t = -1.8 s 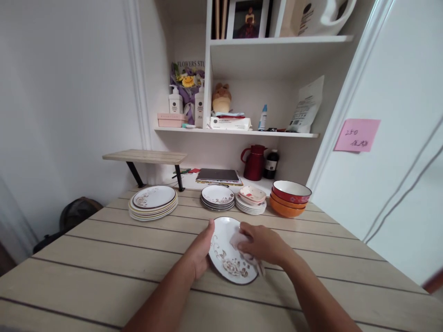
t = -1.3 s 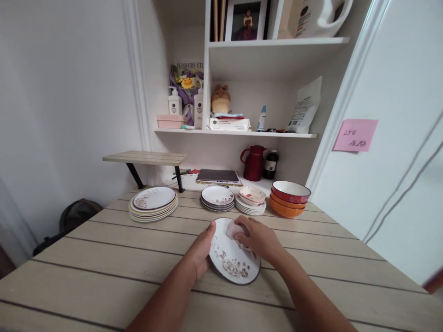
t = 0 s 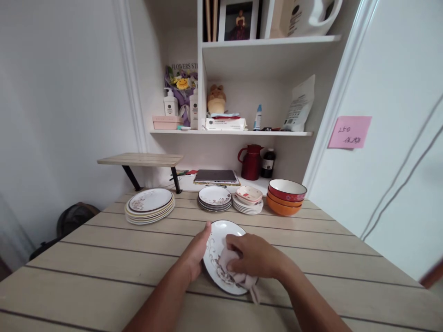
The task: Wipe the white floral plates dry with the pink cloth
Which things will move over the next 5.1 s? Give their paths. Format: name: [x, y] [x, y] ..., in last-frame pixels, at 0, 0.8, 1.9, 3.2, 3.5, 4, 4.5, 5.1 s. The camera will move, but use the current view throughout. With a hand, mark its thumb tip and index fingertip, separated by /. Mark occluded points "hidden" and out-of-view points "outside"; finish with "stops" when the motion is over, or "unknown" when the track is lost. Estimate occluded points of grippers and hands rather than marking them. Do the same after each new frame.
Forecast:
white floral plate: [228, 257] [229, 258] [229, 254] [230, 252] [228, 250] [228, 249] [227, 250] [226, 246]
pink cloth: [234, 267] [243, 259] [218, 242] [239, 244] [224, 264] [232, 234] [215, 253] [236, 242]
right hand: [234, 267]/[233, 256] [243, 258]/[243, 251] [224, 249]/[218, 236] [244, 247]/[241, 239] [224, 267]/[222, 254] [238, 237]/[234, 229] [218, 260]/[214, 246] [241, 245]/[237, 237]

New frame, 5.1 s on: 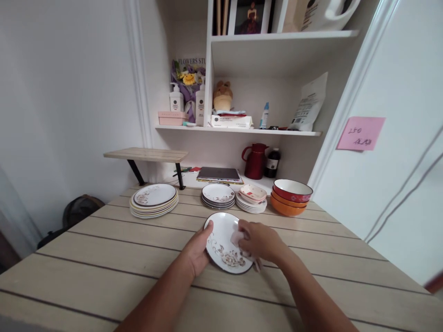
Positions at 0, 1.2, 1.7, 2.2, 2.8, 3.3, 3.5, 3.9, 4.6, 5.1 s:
pink cloth: [239, 240] [217, 240] [237, 258] [224, 230] [219, 246] [225, 232] [227, 235] [220, 230] [222, 248] [234, 231]
right hand: [244, 243]/[240, 235] [220, 239]/[214, 228] [242, 258]/[236, 249] [229, 234]/[225, 226] [221, 250]/[216, 239] [228, 232]/[227, 228] [231, 235]/[230, 231] [225, 231]/[223, 226] [227, 253]/[220, 241] [240, 234]/[236, 227]

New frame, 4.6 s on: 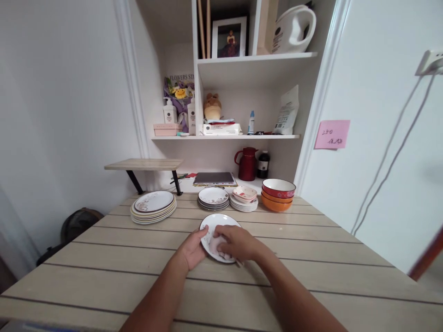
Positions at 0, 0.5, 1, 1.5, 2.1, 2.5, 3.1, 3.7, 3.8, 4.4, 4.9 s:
pink cloth: [218, 244] [229, 229] [211, 234] [234, 248] [224, 218] [212, 239] [212, 242] [235, 232] [239, 242] [226, 223] [231, 253]
left hand: [212, 227]/[219, 226] [209, 224]/[218, 224] [209, 221]/[220, 223] [209, 222]/[220, 224] [207, 219]/[223, 221] [202, 218]/[223, 222] [204, 216]/[223, 221] [212, 219]/[224, 223] [211, 220]/[224, 224] stops
right hand: [223, 248]/[216, 239] [234, 231]/[231, 226] [215, 234]/[210, 227] [235, 250]/[230, 241] [227, 220]/[226, 214] [212, 241]/[208, 235] [218, 244]/[210, 236] [241, 234]/[236, 229] [244, 243]/[239, 238] [231, 222]/[227, 218] [236, 252]/[228, 247]

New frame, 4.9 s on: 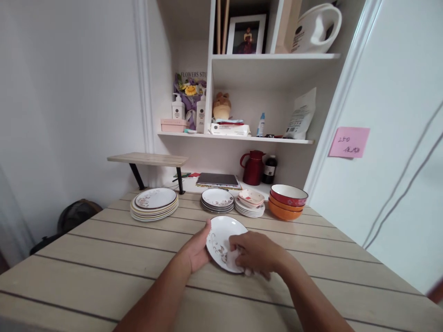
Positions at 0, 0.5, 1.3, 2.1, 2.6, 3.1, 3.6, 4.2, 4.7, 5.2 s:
pink cloth: [236, 260] [227, 223] [218, 229] [220, 245] [241, 234] [217, 240] [239, 233] [220, 229] [226, 241] [224, 224]
right hand: [241, 261]/[233, 254] [231, 224]/[228, 218] [217, 230]/[215, 223] [221, 247]/[219, 238] [245, 236]/[243, 232] [218, 244]/[213, 231] [244, 237]/[241, 230] [223, 231]/[220, 223] [232, 245]/[223, 238] [229, 226]/[223, 220]

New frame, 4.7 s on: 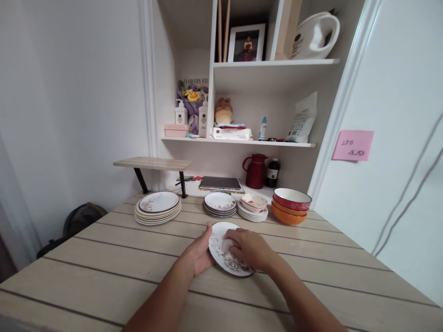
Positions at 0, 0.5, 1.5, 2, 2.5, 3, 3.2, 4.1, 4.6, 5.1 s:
pink cloth: [228, 245] [227, 229] [240, 237] [217, 247] [229, 227] [243, 267] [240, 270] [221, 226] [244, 265] [227, 224]
right hand: [234, 250]/[226, 243] [231, 230]/[225, 224] [250, 241]/[243, 233] [223, 249]/[216, 241] [235, 229]/[230, 224] [248, 270]/[242, 261] [246, 277]/[238, 263] [222, 244]/[215, 227] [251, 267]/[238, 257] [231, 231]/[227, 219]

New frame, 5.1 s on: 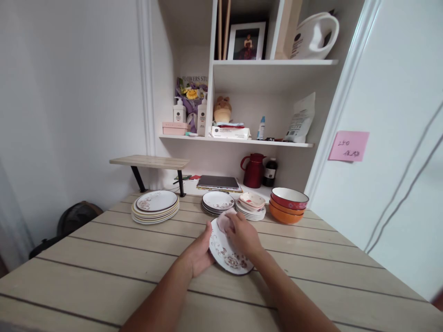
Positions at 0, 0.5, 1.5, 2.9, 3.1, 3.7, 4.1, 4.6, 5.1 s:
pink cloth: [226, 223] [239, 262] [233, 246] [232, 224] [222, 220] [242, 241] [220, 222] [240, 256] [220, 223]
right hand: [229, 230]/[226, 218] [247, 264]/[234, 254] [241, 252]/[231, 241] [236, 228]/[235, 220] [224, 232]/[221, 217] [250, 248]/[243, 237] [222, 235]/[221, 221] [250, 260]/[237, 250] [225, 233]/[221, 221]

